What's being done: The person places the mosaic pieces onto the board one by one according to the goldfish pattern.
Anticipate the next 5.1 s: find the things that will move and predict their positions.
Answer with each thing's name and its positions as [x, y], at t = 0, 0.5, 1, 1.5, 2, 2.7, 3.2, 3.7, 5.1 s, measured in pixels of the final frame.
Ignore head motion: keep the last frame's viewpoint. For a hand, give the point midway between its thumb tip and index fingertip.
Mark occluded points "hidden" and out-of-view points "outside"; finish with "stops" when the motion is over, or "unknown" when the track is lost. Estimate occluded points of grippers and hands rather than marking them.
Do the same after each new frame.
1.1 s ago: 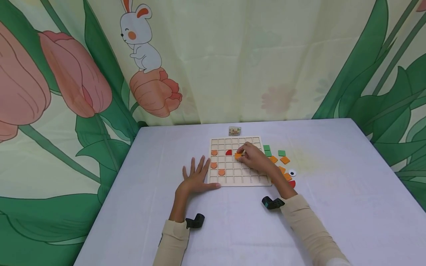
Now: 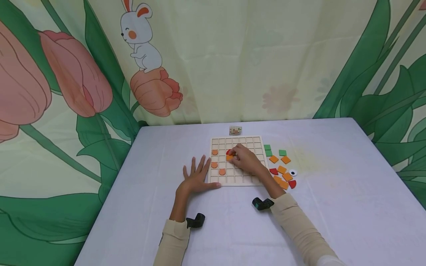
white round eye tile: [293, 173] [293, 173] [293, 173] [293, 173] [293, 173] [293, 173] [294, 173] [292, 169] [265, 163]
right hand: [231, 159] [231, 158] [233, 158] [243, 155] [264, 155] [287, 164] [295, 173] [295, 171] [267, 165]

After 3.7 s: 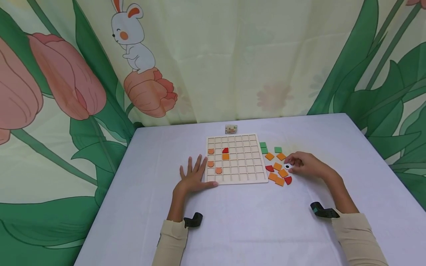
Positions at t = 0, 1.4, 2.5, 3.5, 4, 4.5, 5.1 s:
white round eye tile: [288, 166] [260, 161] [230, 162] [225, 163] stops
right hand: [290, 168] [262, 163] [231, 164] [228, 164] [228, 164] [239, 162] [264, 163]

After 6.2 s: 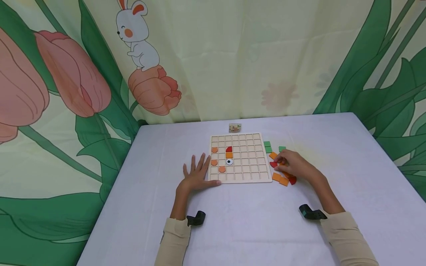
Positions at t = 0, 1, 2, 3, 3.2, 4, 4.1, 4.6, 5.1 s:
red quarter-circle tile: [274, 165] [260, 164] [234, 168] [230, 169] stops
right hand: [278, 167] [264, 166] [238, 170] [233, 170] [233, 170] [240, 165] [243, 163] [265, 155] [276, 155]

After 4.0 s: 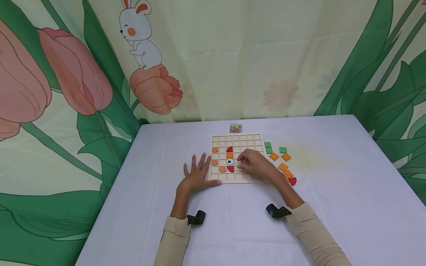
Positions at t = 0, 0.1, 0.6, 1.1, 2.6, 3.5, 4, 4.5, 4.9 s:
orange square tile: [274, 157] [274, 157] [274, 156] [274, 156] [255, 155] [238, 155] stops
right hand: [240, 165] [244, 163] [266, 155] [277, 156] [257, 156] [240, 156] stops

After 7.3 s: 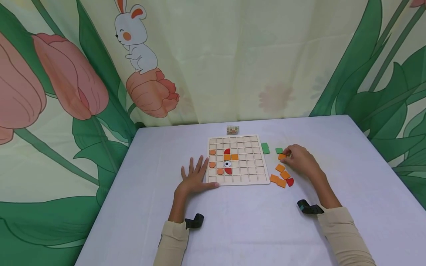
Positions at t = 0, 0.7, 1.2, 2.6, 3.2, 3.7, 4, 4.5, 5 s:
orange square tile: [282, 157] [280, 157] [271, 156] [237, 164] stops
right hand: [285, 159] [284, 159] [274, 158] [239, 165] [237, 166] [241, 163] [248, 163] [262, 165] [276, 168]

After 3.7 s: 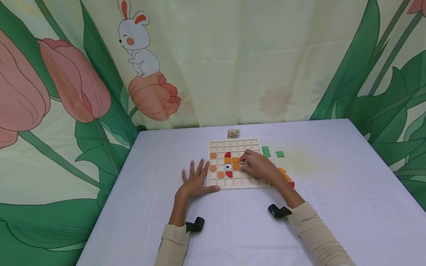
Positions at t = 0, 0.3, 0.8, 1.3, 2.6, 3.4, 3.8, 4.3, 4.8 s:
orange square tile: hidden hidden hidden hidden [275, 167] [257, 168] [246, 170] [239, 174] [237, 173]
right hand: [242, 166] [249, 166] [262, 168] [276, 171] [279, 170] [260, 170] [248, 172] [241, 175] [239, 175]

